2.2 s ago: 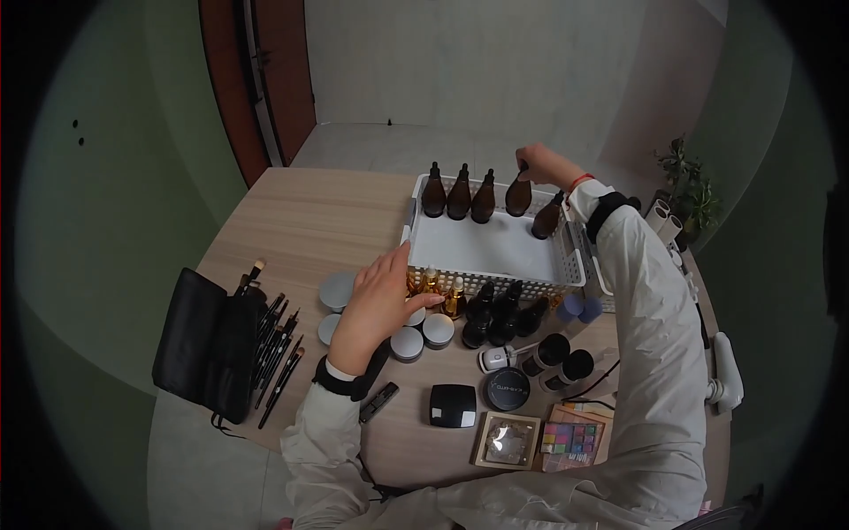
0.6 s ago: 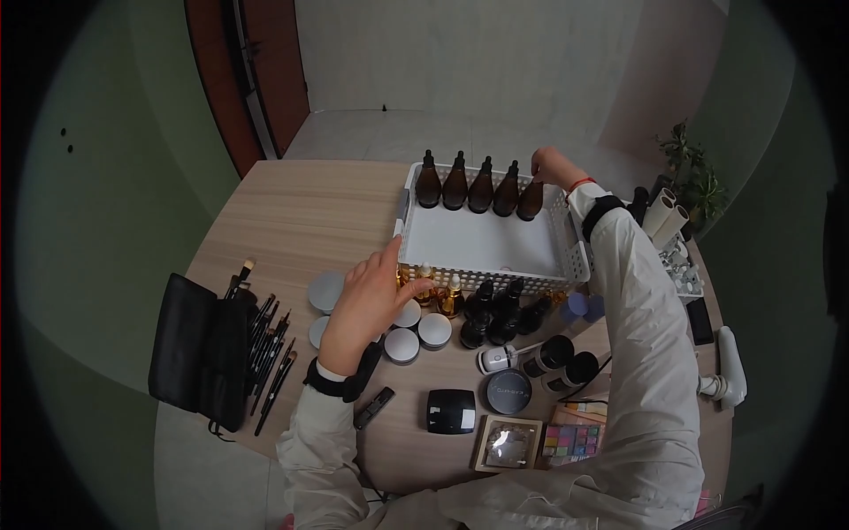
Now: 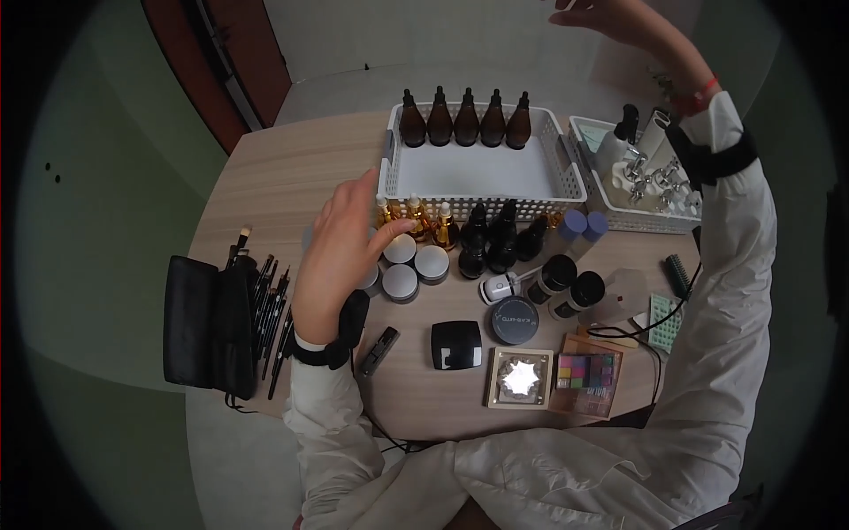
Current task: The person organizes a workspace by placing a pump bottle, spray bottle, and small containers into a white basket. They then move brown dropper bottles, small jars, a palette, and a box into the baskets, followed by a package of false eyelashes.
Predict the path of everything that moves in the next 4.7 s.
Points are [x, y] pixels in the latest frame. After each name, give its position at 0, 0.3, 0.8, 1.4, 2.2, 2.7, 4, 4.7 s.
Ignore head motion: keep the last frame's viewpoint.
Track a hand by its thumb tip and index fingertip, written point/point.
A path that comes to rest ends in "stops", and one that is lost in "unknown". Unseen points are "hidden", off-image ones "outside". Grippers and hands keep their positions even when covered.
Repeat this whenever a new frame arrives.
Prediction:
small dark dropper bottle: [471, 260] [471, 260] [477, 259] [475, 278] [421, 133] [410, 147] [425, 145] [425, 145]
small dark dropper bottle: [474, 229] [474, 229] [474, 229] [474, 229] [474, 229] [474, 229] [477, 237] [452, 124]
left hand: [409, 222]/[370, 172] [431, 262]/[413, 214] [484, 274]/[487, 240] [484, 272]/[484, 259] [417, 117]/[418, 107] [405, 133]/[407, 121] [476, 231]/[478, 215] [448, 106]/[447, 96]
right hand: [560, 16]/outside [699, 134]/[692, 94] [733, 280]/[749, 253] [728, 272]/[739, 251] [736, 248]/[744, 230] [721, 240]/[728, 219] [715, 244]/[723, 228] [716, 232]/[722, 216]

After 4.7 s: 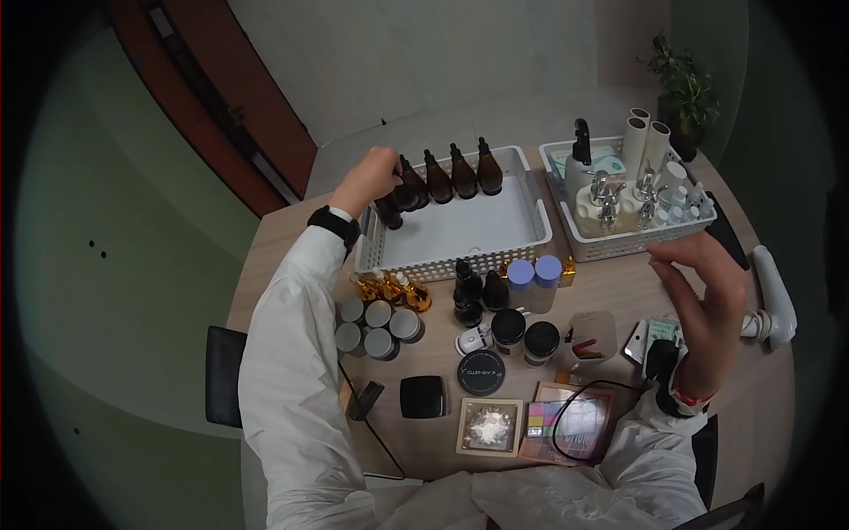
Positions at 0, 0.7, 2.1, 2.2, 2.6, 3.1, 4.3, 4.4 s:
small dark dropper bottle: [405, 195] [410, 211] stops
small dark dropper bottle: [467, 281] [467, 281] [427, 189] [428, 185] [429, 202] stops
left hand: [398, 179]/[396, 169] [400, 197]/[401, 187] [421, 182]/[422, 168] [420, 176]/[419, 163] [420, 188]/[423, 179] [423, 189]/[424, 180] [454, 312]/[456, 305] [451, 312]/[453, 306]
right hand: [662, 265]/[660, 245] [657, 260]/[653, 237] [663, 268]/[660, 249] [663, 266]/[660, 247] [656, 263]/[652, 239] [653, 261]/[647, 236] [683, 269]/[683, 246] [682, 270]/[682, 246]

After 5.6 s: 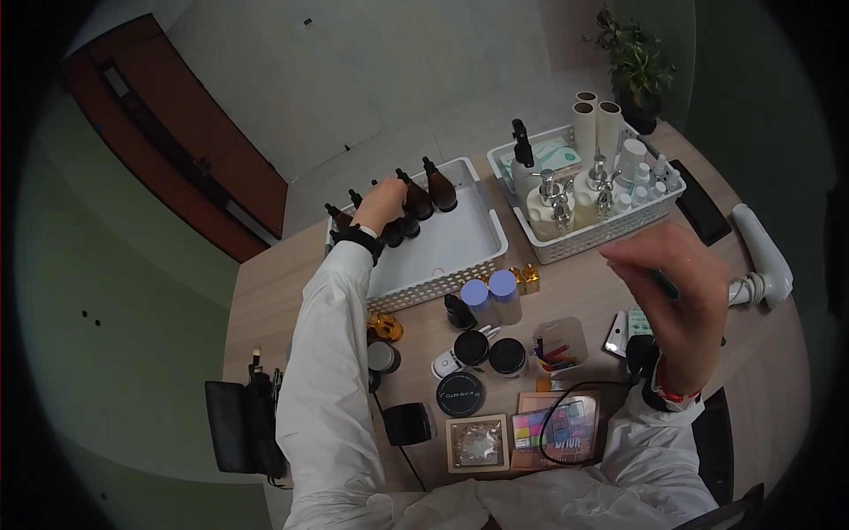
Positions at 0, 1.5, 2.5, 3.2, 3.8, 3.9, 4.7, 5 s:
small dark dropper bottle: [459, 313] [452, 320] [431, 215] stops
left hand: [396, 208]/[398, 202] [448, 316]/[441, 301] [419, 200]/[418, 192] [416, 188]/[401, 161] [353, 404]/[332, 367] [353, 411]/[336, 376] [343, 380]/[331, 352] [335, 364]/[324, 341]
right hand: [624, 263]/[615, 243] [647, 271]/[636, 250] [659, 262]/[652, 237] unknown

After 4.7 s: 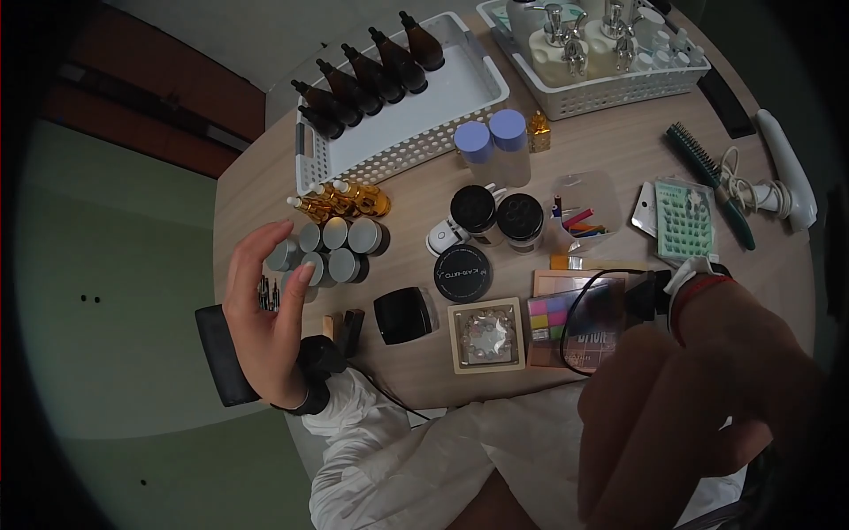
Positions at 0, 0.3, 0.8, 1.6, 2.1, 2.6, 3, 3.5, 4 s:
gold dropper bottle: [313, 208] [313, 208] [314, 209] [266, 198] [325, 140] [326, 143] [311, 147] stops
gold dropper bottle: [342, 201] [342, 201] [342, 201] [342, 201] [342, 201] [342, 201] [342, 201] [340, 203] [304, 133]
left hand: [306, 267]/[286, 231] [297, 247]/[280, 219] [298, 212]/[295, 194] [245, 195]/[241, 185] [308, 127]/[306, 119] [307, 134]/[304, 123] [318, 201]/[320, 184] [321, 207]/[322, 193] [280, 135]/[277, 121]

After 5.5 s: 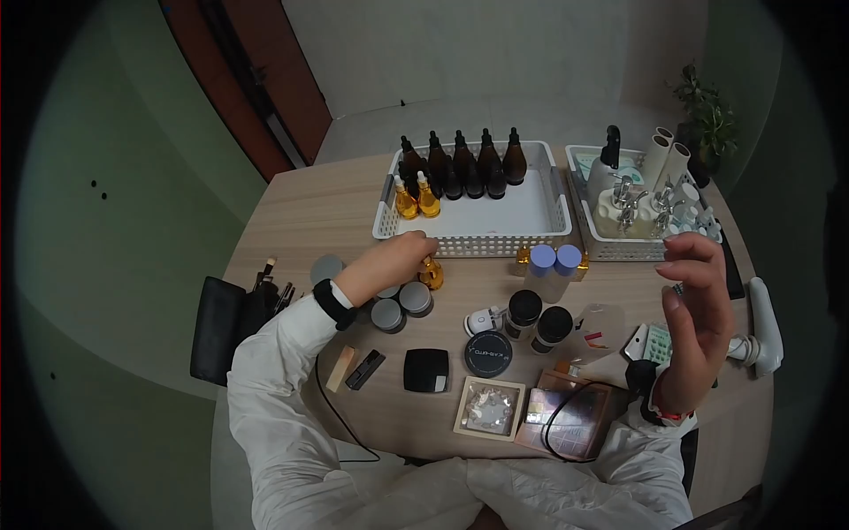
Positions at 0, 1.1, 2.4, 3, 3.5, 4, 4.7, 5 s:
gold dropper bottle: [430, 272] [451, 200] stops
large silver-lidded jar: [328, 272] hidden [334, 271] [326, 266] [481, 155] [539, 182] [537, 191] [535, 191]
left hand: [421, 268]/[426, 255] [445, 183]/[448, 175] [338, 290]/[334, 252] [328, 280]/[321, 242] [473, 180]/[484, 123] [533, 199]/[548, 169] [531, 202]/[540, 175] [529, 201]/[540, 172]
right hand: [668, 302]/[662, 272] [674, 299]/[668, 266] [650, 300]/[642, 272] [657, 301]/[648, 272] [674, 292]/[669, 263] [716, 291]/[718, 260] unknown

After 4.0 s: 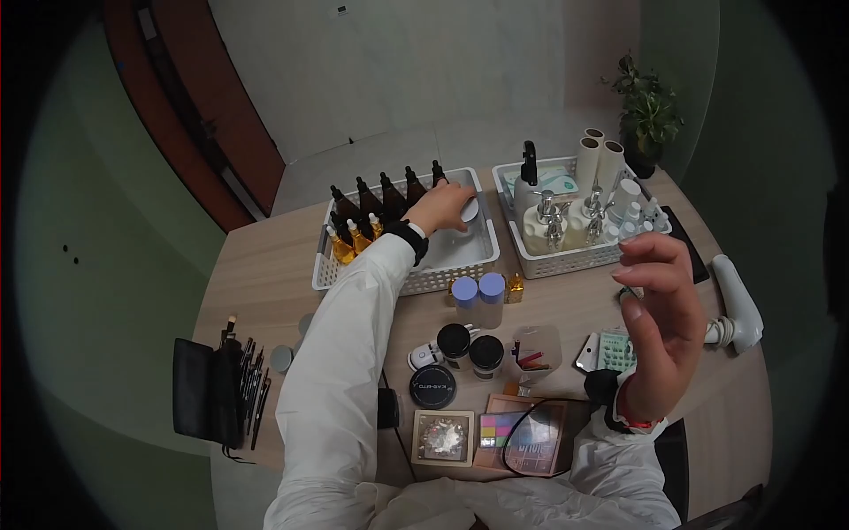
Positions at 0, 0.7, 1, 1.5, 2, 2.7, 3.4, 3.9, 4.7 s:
small silver-lidded jar: [283, 359] [283, 359] [283, 359] [283, 359] [283, 359] [271, 352] [419, 242] [412, 241] [388, 251]
left hand: [461, 228]/[473, 195] [462, 231]/[468, 202] [460, 230]/[468, 199] [460, 218]/[466, 188] [293, 296]/[289, 269] [278, 364]/[268, 335] [418, 252]/[429, 227] [408, 246]/[419, 228] [294, 334]/[287, 304]

